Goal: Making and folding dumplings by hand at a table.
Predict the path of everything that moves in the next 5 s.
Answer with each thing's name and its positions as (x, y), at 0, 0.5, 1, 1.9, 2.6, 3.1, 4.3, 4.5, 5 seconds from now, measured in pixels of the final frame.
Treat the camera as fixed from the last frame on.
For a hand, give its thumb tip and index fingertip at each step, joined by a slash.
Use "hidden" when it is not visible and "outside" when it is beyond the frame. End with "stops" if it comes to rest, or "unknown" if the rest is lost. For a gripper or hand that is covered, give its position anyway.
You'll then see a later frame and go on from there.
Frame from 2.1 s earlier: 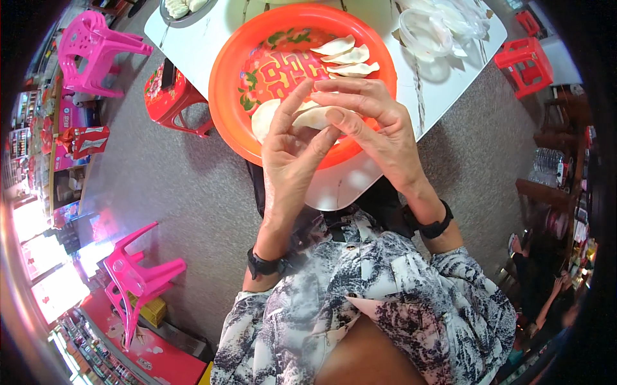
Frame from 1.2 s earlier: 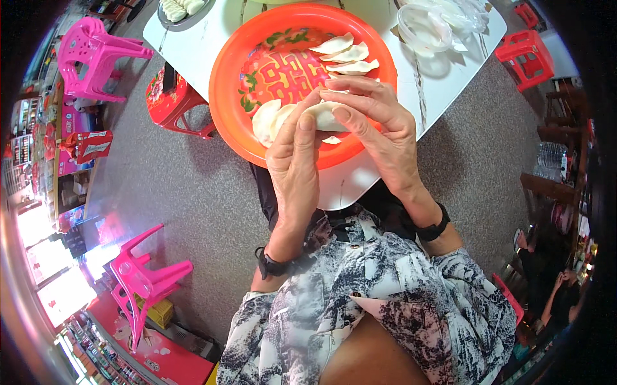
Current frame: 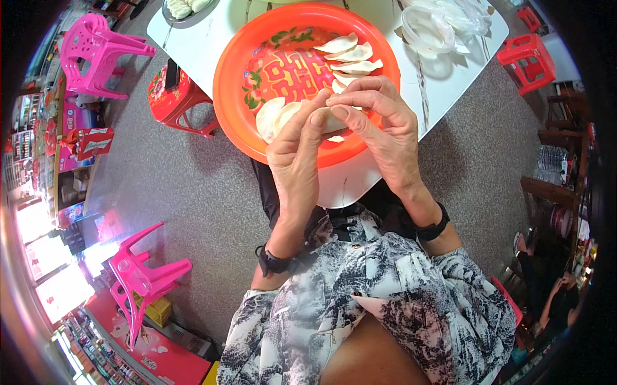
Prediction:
folded dumpling: (332, 119) (326, 117) (328, 118) (330, 116) (326, 117) (299, 103) (320, 113) (326, 114) (326, 121)
left hand: (314, 114)/(320, 94) (305, 108)/(317, 90) (314, 109)/(318, 94) (317, 109)/(318, 95) (316, 111)/(320, 100) (286, 96)/(286, 78) (339, 121)/(294, 71) (339, 128)/(298, 70) (344, 136)/(305, 69)
right hand: (338, 115)/(334, 102) (341, 113)/(337, 98) (334, 110)/(334, 100) (338, 112)/(340, 99) (335, 111)/(335, 102) (327, 101)/(321, 88) (342, 107)/(325, 92) (342, 114)/(328, 83) (346, 114)/(317, 98)

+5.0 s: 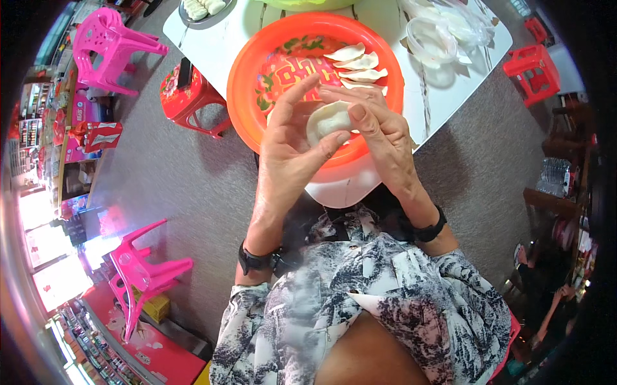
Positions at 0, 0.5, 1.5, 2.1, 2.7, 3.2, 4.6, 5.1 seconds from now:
folded dumpling: (331, 122) (325, 118) (339, 59) (315, 61) (312, 41) (322, 45) (325, 51) (338, 45)
left hand: (347, 136)/(313, 74) (341, 129)/(312, 68) (333, 69)/(310, 37) (303, 53)/(324, 56) (311, 52)/(319, 34) (316, 57)/(322, 37) (310, 71)/(314, 52) (332, 123)/(342, 90)
right hand: (349, 116)/(324, 101) (341, 117)/(325, 95) (343, 67)/(336, 49) (327, 89)/(336, 54) (370, 88)/(366, 67) (374, 93)/(369, 73) (392, 89)/(387, 76) (450, 17)/(448, 12)

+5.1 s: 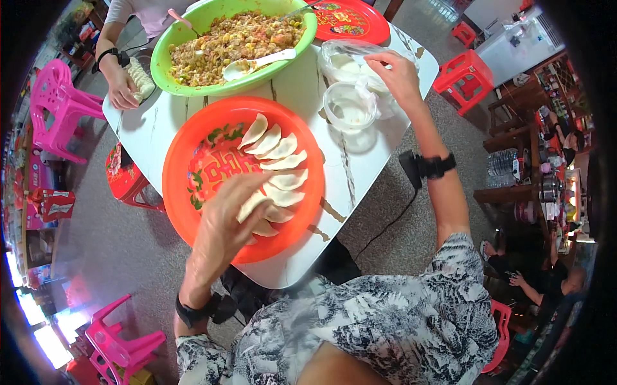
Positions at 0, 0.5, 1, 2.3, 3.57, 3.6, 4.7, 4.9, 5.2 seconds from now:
round dumpling wrapper: hidden hidden (351, 69) (277, 154) hidden hidden (239, 137) stops
white plastic spoon: (252, 65) (252, 65) (252, 65) (252, 65) (265, 43) (266, 45) (238, 54) (239, 68) (251, 67)
left hand: (265, 207)/(269, 174) (294, 234)/(296, 208) (288, 232)/(291, 208) (247, 148)/(277, 124) unknown
right hand: (371, 62)/(369, 56) (354, 72)/(361, 64) (356, 73)/(361, 68) (272, 127)/(271, 125) (295, 46)/(300, 38) (296, 49)/(300, 41) (275, 59)/(275, 58) (279, 69)/(272, 66) (302, 53)/(291, 51)

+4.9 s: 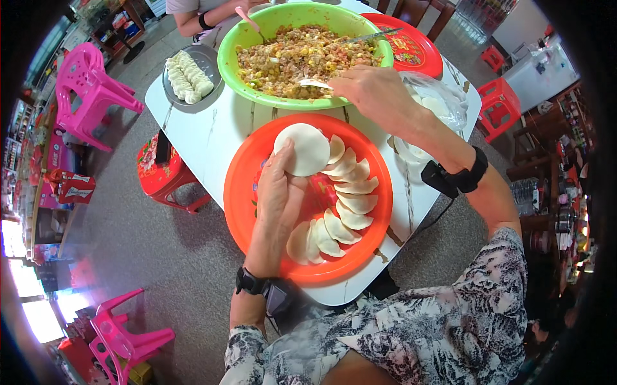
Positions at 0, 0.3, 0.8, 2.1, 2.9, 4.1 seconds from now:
white plastic spoon: (311, 83) (329, 85) (306, 84) (304, 70) (314, 68) (304, 86)
right hand: (346, 89)/(339, 86) (374, 80)/(363, 76) (341, 84)/(329, 77) (326, 70)/(332, 71) (333, 65)/(336, 65) (330, 82)/(327, 76)

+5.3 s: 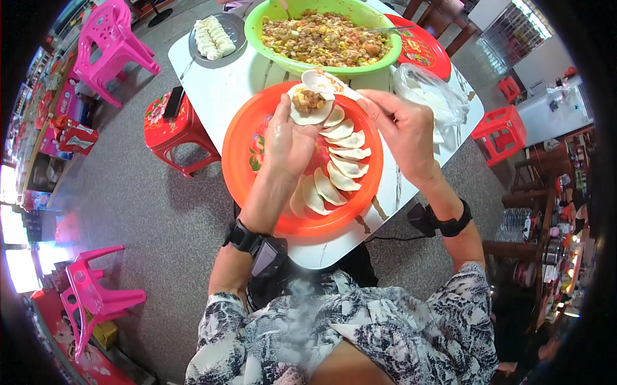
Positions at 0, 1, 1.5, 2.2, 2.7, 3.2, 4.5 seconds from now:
round dumpling wrapper: (310, 103) (293, 47) (306, 46) (293, 68) (322, 179) (336, 202) (338, 201)
white plastic spoon: (330, 85) (329, 44) (345, 42) (339, 59) (360, 64) stops
left hand: (283, 93)/(307, 84) (265, 33)/(286, 28) (281, 32)/(301, 28) (260, 54)/(283, 50) (283, 155)/(323, 151) (309, 179)/(335, 170) (308, 181)/(338, 173)
right hand: (365, 103)/(364, 93) (379, 64)/(365, 49) (388, 63)/(370, 45) (361, 65)/(361, 61) (365, 155)/(357, 136) (346, 203)/(341, 189) (347, 214)/(348, 199)

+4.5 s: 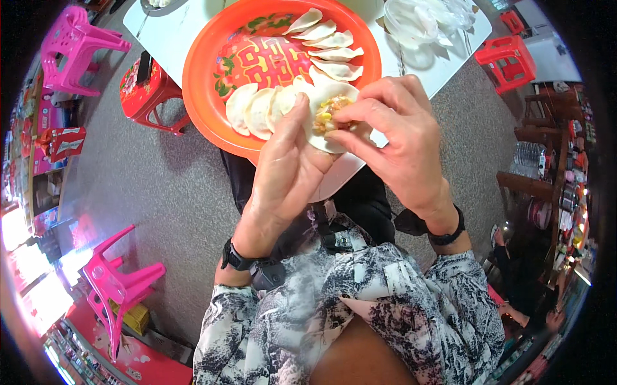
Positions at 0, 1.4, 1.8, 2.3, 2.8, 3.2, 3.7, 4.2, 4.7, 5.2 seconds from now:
round dumpling wrapper: (335, 116) (340, 114) (350, 97) (345, 111) (344, 101) (345, 102) (338, 104) (331, 99) (324, 105) (323, 98)
left hand: (292, 97)/(330, 84) (293, 89)/(339, 78) (303, 73)/(347, 65) (299, 87)/(338, 76) (290, 75)/(334, 72) (283, 71)/(345, 69) (277, 79)/(341, 72) (272, 77)/(314, 63) (283, 91)/(315, 76) (286, 80)/(316, 70)
right hand: (348, 132)/(346, 111) (342, 124)/(335, 105) (364, 102)/(355, 83) (411, 35)/(409, 33) (407, 41)/(380, 36) (366, 98)/(344, 78) (383, 89)/(362, 70) (371, 99)/(353, 74) (418, 36)/(414, 34) (413, 42)/(393, 40)

